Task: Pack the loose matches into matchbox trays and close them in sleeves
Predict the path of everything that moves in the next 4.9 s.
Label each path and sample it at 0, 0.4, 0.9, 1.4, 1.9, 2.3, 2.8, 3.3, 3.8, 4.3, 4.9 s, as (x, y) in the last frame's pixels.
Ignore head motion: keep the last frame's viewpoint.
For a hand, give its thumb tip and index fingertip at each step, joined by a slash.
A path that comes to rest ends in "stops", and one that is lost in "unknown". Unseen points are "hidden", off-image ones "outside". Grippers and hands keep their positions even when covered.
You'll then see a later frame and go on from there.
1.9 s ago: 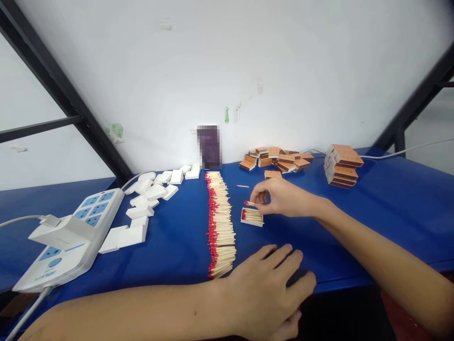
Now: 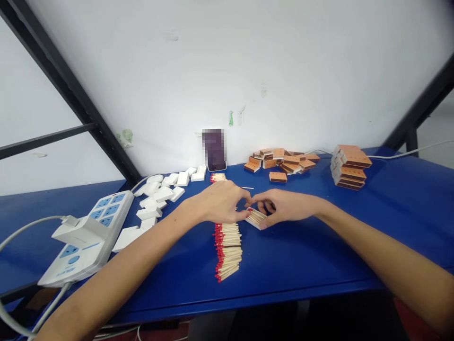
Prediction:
orange matchbox sleeve: (278, 177) (278, 177) (279, 179) (278, 211) (273, 209) (265, 210) (282, 184) (356, 168) (358, 167) (355, 172) (355, 172)
single matchstick: (248, 188) (248, 188) (248, 188) (248, 188) (248, 188) (248, 188) (248, 188) (248, 188) (248, 188) (244, 187) (227, 279)
white matchbox tray: hidden hidden hidden hidden hidden hidden hidden hidden hidden (168, 192) (188, 196)
left hand: (249, 213)/(250, 207) (252, 219)/(253, 210) (253, 222)/(261, 215) (255, 223)/(254, 214) (253, 222)/(258, 209) (260, 224)/(268, 206) (256, 207)/(258, 193) (168, 189)/(163, 184) (173, 198)/(170, 190) (168, 195)/(171, 187) (190, 203)/(195, 185)
right hand: (260, 232)/(247, 212) (257, 190)/(256, 187) (276, 187)/(270, 178) (281, 225)/(268, 207) (275, 221)/(268, 207) (266, 224)/(257, 208) (281, 193)/(273, 181) (363, 175)/(354, 169) (363, 176)/(358, 164) (249, 192)/(248, 186) (236, 274)/(241, 278)

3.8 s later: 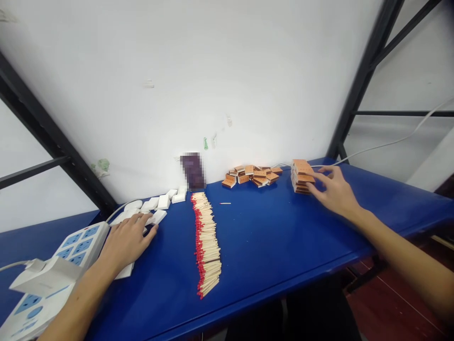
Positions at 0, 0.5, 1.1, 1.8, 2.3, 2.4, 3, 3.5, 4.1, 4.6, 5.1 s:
single matchstick: (226, 203) (223, 203) (210, 292) stops
white matchbox tray: hidden (149, 217) (170, 219) (186, 239) (255, 274) (252, 275) (240, 283) (240, 283) (241, 276) (238, 267) (241, 267)
orange matchbox sleeve: hidden hidden hidden hidden (258, 182) (257, 181) (238, 216) (241, 212) (242, 216) stops
left hand: (155, 223)/(151, 216) (150, 221)/(153, 212) (173, 225)/(176, 207) (189, 244)/(183, 238) (259, 284)/(260, 261) (255, 284)/(256, 262) (185, 325)/(206, 326) (177, 319)/(169, 339) (185, 337)/outside (196, 323)/(204, 322) (201, 298)/(205, 290)
right hand: (309, 184)/(306, 175) (228, 207)/(227, 201) (219, 286)/(224, 290) (233, 228)/(238, 230) (259, 186)/(258, 183) (259, 185)/(256, 183) (248, 223)/(243, 223) (248, 220)/(239, 211) (249, 295)/(239, 279) (246, 273)/(242, 263) (248, 278)/(228, 264)

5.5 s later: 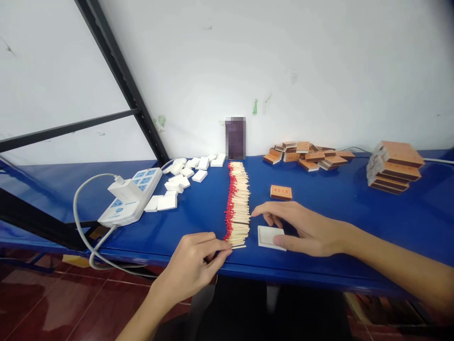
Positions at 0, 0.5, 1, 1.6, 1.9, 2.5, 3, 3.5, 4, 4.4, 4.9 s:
left hand: (228, 250)/(232, 252) (228, 252)/(231, 257) (226, 253)/(229, 257) (225, 254)/(228, 244) (224, 254)/(230, 247) (227, 253)/(228, 245) (228, 254)/(232, 243) (227, 256)/(231, 250) (227, 255)/(230, 244) stops
right hand: (271, 240)/(252, 218) (255, 244)/(249, 245) (253, 261)/(238, 251) (256, 270)/(241, 258) (256, 271)/(242, 259) (253, 264)/(239, 252) (250, 260)/(239, 250) (250, 259)/(249, 254) (249, 258)/(238, 247) stops

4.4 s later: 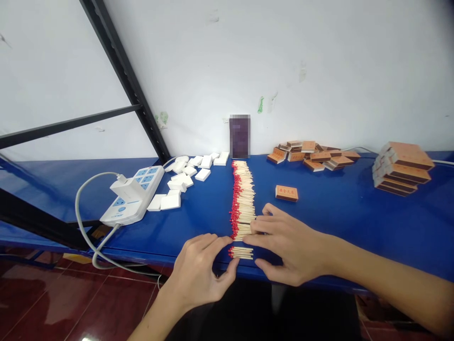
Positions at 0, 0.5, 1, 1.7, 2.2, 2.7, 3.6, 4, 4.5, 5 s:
right hand: (257, 259)/(244, 249) (259, 262)/(243, 250) (258, 262)/(246, 252) (257, 258)/(245, 248) (255, 258)/(244, 248) (256, 259)/(242, 247) (255, 260)/(245, 251) (257, 262)/(248, 254) (257, 263)/(249, 257) (256, 263)/(251, 259)

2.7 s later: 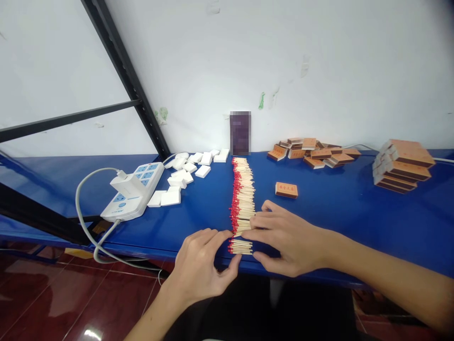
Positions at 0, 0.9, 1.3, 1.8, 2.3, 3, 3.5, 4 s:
right hand: (255, 253)/(242, 242) (255, 255)/(244, 246) (256, 257)/(247, 249) (256, 257)/(248, 252) (256, 257)/(250, 254) (252, 239)/(260, 246) (251, 240)/(261, 248) (252, 245)/(254, 248)

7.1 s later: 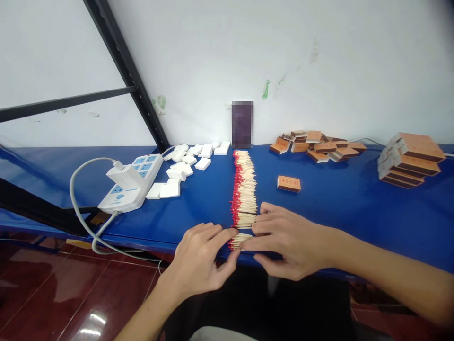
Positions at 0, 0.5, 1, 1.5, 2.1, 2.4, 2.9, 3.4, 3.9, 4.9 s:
white matchbox tray: hidden hidden hidden hidden hidden hidden (287, 226) (287, 226) (274, 239) (258, 240)
bunch of red-tipped matches: (240, 242) (240, 242) (239, 242) (241, 239) (240, 240) (240, 238) (276, 210) (285, 226) (271, 245) (258, 250)
left hand: (234, 247)/(238, 235) (237, 245)/(238, 240) (235, 244)/(238, 243) (225, 239)/(232, 245) (230, 241)/(229, 248) (222, 238)/(228, 245) (268, 218)/(261, 220) (292, 243)/(278, 235) (260, 254)/(258, 249) (241, 254)/(252, 249)
right hand: (258, 254)/(250, 255) (248, 246)/(254, 244) (246, 245)/(256, 243) (245, 237)/(259, 242) (246, 235)/(259, 243) (246, 236)/(257, 242) (285, 213)/(292, 222) (290, 228)/(295, 236) (282, 249)/(282, 247) (264, 245)/(264, 252)

